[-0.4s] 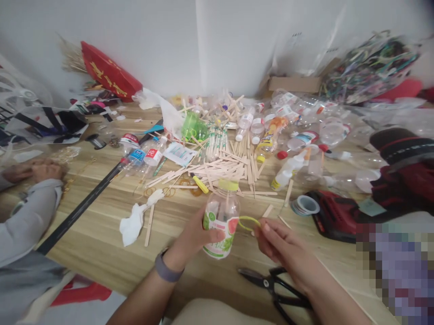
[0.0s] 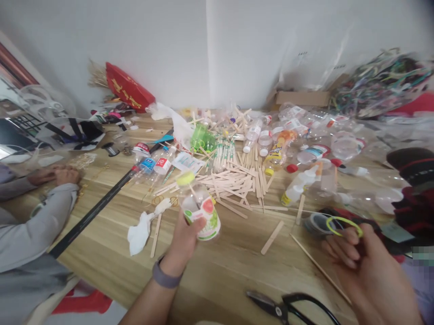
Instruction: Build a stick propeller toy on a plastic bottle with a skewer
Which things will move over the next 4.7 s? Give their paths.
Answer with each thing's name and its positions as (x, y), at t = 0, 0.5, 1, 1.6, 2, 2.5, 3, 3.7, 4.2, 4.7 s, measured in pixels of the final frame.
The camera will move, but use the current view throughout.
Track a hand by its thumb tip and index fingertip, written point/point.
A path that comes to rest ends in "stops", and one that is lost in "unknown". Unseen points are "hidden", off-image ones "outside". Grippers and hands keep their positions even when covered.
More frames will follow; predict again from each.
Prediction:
plastic bottle with fruit label, yellow cap and skewer: (200, 209) (227, 226) (227, 229) (228, 233) (231, 241) (219, 229) (208, 218) (229, 239) (201, 213) (230, 240)
yellow plastic pull ring: (344, 227) (256, 232) (351, 232) (255, 233) (260, 236) (283, 235) (322, 228) (259, 236) (323, 232) (259, 236)
left hand: (207, 217)/(200, 202) (233, 247)/(216, 207) unknown
right hand: (343, 214)/(346, 244) (268, 240)/(262, 254) (350, 215)/(354, 250) (263, 236)/(265, 255) (259, 237)/(254, 250) (294, 227)/(300, 255) (335, 222)/(328, 243) (267, 236)/(268, 258) (329, 225)/(329, 243) (268, 240)/(264, 247)

